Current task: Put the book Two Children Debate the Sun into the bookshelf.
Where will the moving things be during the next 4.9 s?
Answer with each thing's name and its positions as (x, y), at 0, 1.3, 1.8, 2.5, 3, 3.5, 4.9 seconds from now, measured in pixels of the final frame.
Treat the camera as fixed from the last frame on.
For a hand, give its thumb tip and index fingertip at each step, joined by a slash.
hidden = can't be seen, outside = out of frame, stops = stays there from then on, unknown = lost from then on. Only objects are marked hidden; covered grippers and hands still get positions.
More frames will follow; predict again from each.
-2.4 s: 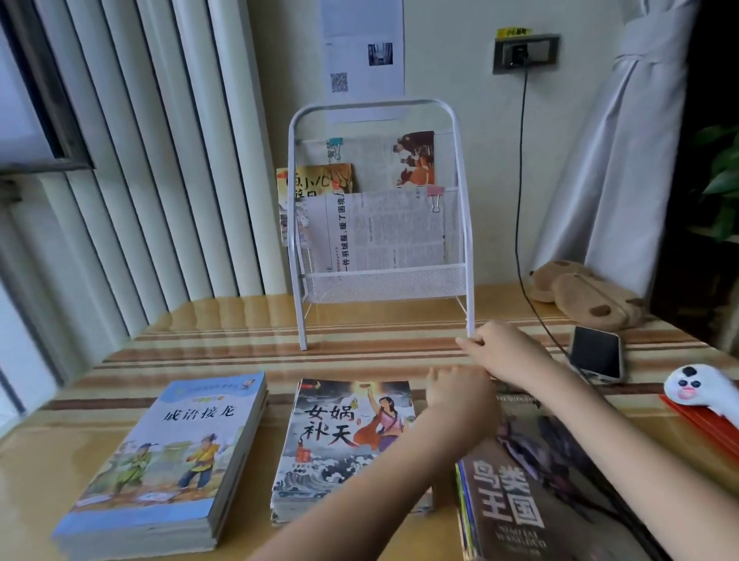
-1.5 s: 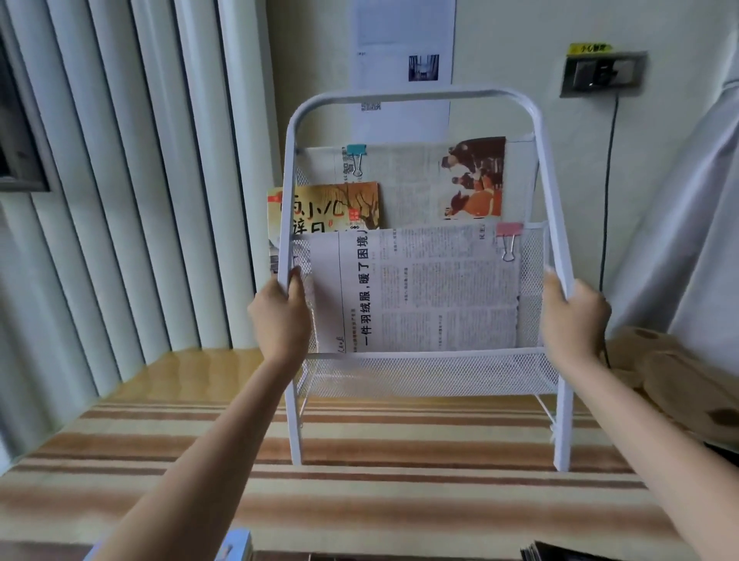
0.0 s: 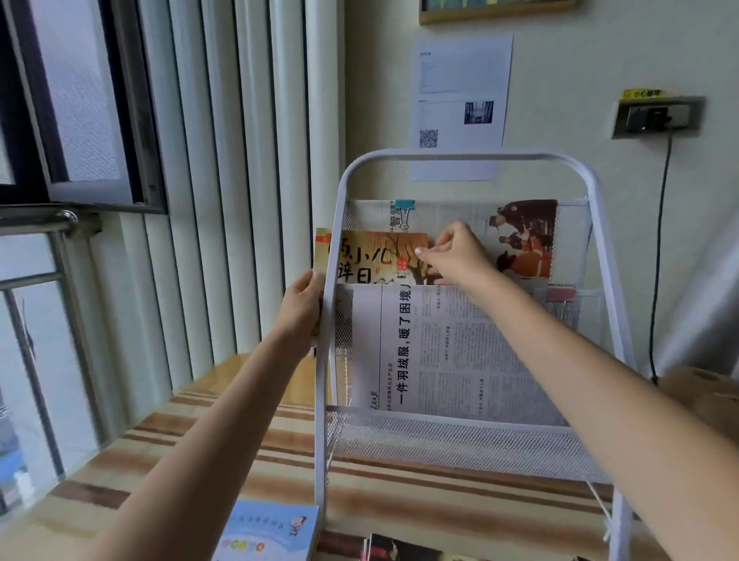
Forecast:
yellow Two Children Debate the Sun books: (373, 261) outside outside outside outside (462, 217) (405, 259)
left hand: (326, 270)/(343, 283) outside outside outside/(395, 543) outside/(401, 533) (418, 221)/(388, 190) (357, 253)/(358, 216)
right hand: (416, 249)/(435, 240) outside/(536, 535) outside outside/(551, 533) outside/(514, 557) (496, 204)/(508, 200) (429, 262)/(464, 294)

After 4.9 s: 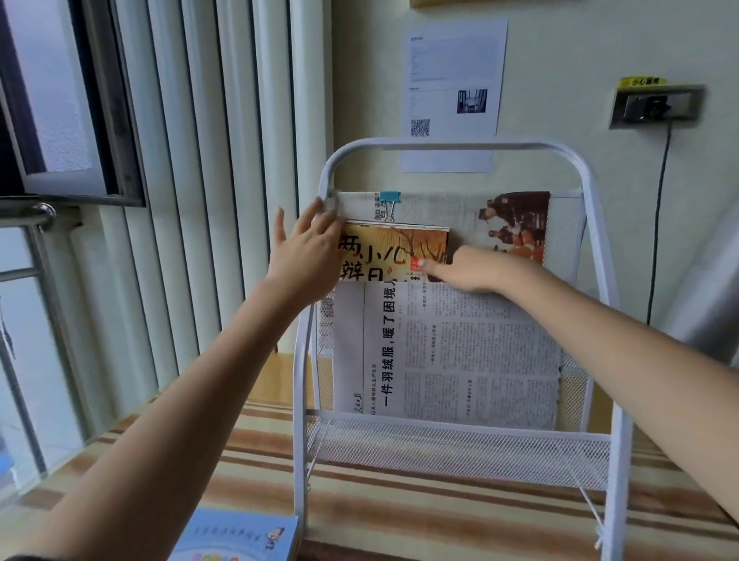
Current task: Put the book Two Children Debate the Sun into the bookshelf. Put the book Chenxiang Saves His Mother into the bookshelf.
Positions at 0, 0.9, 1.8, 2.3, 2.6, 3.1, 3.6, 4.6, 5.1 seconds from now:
Chenxiang Saves His Mother book stack: hidden outside outside outside outside (537, 185) (524, 233) (514, 257) (512, 260)
left hand: (341, 247)/(342, 208) outside outside/(377, 521) (361, 540)/(364, 519) (407, 531)/(376, 505) (532, 119)/(484, 102) (490, 220)/(463, 196) (499, 245)/(469, 214) (464, 233)/(463, 220)
right hand: (417, 257)/(453, 291) outside outside/(517, 503) (480, 558)/(463, 491) (456, 541)/(470, 495) (568, 111)/(579, 113) (526, 203)/(564, 159) (529, 199)/(540, 210) (513, 230)/(519, 218)

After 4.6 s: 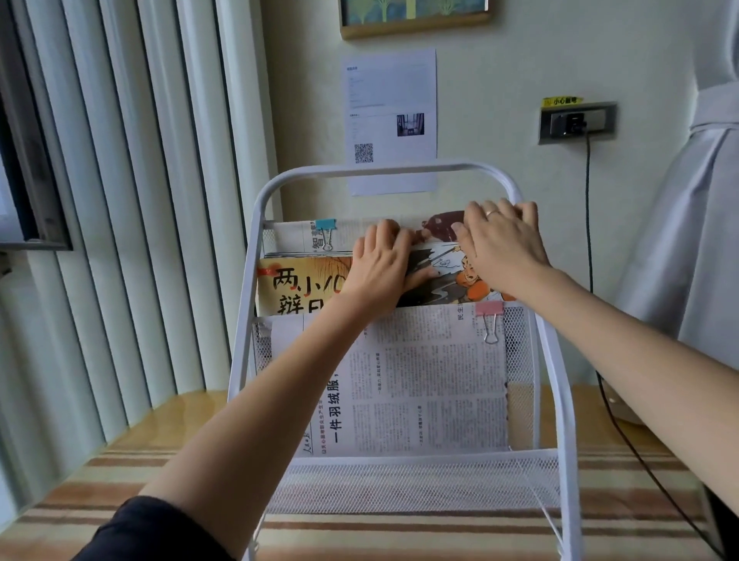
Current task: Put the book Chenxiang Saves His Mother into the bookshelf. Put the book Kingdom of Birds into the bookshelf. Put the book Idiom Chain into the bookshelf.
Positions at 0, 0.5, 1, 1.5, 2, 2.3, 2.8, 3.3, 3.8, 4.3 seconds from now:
Kingdom of Birds book stack: outside outside outside outside outside hidden outside (315, 396) stops
left hand: (436, 265)/(407, 236) (399, 257)/(399, 243) outside/(459, 558) outside outside outside (422, 444)/(346, 408) (300, 372)/(242, 340) (252, 460)/(202, 409) outside
right hand: (459, 219)/(473, 228) (445, 250)/(453, 237) outside/(488, 528) outside outside outside (518, 466)/(517, 456) (354, 373)/(379, 400) (346, 522)/(359, 512) outside

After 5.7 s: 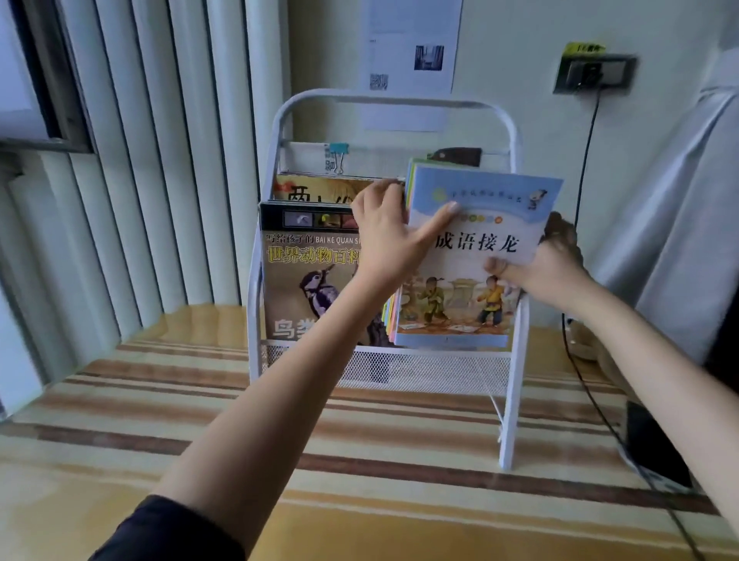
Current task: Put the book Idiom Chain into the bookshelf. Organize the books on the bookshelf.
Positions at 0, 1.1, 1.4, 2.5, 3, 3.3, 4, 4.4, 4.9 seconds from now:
white metal magazine rack: (390, 272) (390, 272) (390, 272) (391, 271) (393, 295) stops
Chenxiang Saves His Mother book stack: (455, 208) (455, 208) (455, 208) (455, 208) (455, 208) (455, 208) (476, 215) stops
blue Idiom Chain book stack: (468, 257) (455, 304) (452, 308) (470, 347) stops
left hand: (451, 205)/(414, 208) (446, 247)/(417, 197) (427, 214)/(408, 236) (255, 277)/(255, 308) (224, 302)/(232, 337) (241, 230)/(213, 222) (352, 166)/(350, 171) (356, 198)/(354, 184) (327, 176)/(361, 175)
right hand: (479, 259)/(490, 236) (484, 236)/(519, 182) (467, 216)/(476, 240) (520, 294)/(510, 332) (554, 325)/(544, 375) (517, 246)/(538, 212) (390, 173)/(396, 165) (403, 170)/(402, 172) (517, 167)/(519, 142)

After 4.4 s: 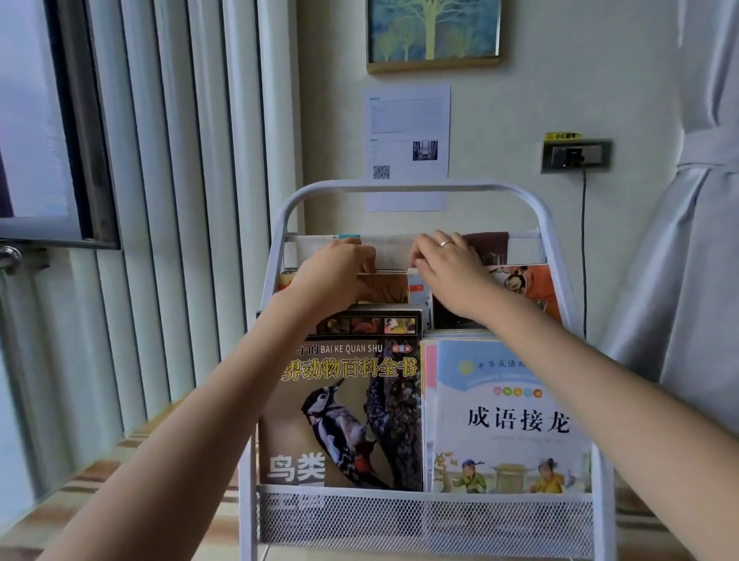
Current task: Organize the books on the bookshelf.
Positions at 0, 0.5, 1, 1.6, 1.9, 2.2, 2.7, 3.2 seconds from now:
yellow Two Children Debate the Sun books: (346, 289) (351, 289) (302, 288) stops
Kingdom of Birds book stack: (341, 419) (341, 419) (341, 419) (341, 419) (341, 419) (346, 430) (346, 438) (342, 425)
left hand: (373, 286)/(370, 273) (345, 268)/(376, 264) (408, 292)/(419, 268) (409, 294)/(415, 269) (372, 262)/(374, 260) (374, 296)/(361, 313) (369, 302)/(356, 321) (321, 268)/(309, 308)
right hand: (416, 258)/(415, 259) (526, 252)/(524, 230) (517, 310)/(543, 307) (534, 253)/(562, 239) (420, 283)/(439, 308) (420, 346)/(435, 324) (391, 297)/(398, 293) (368, 288)/(396, 308)

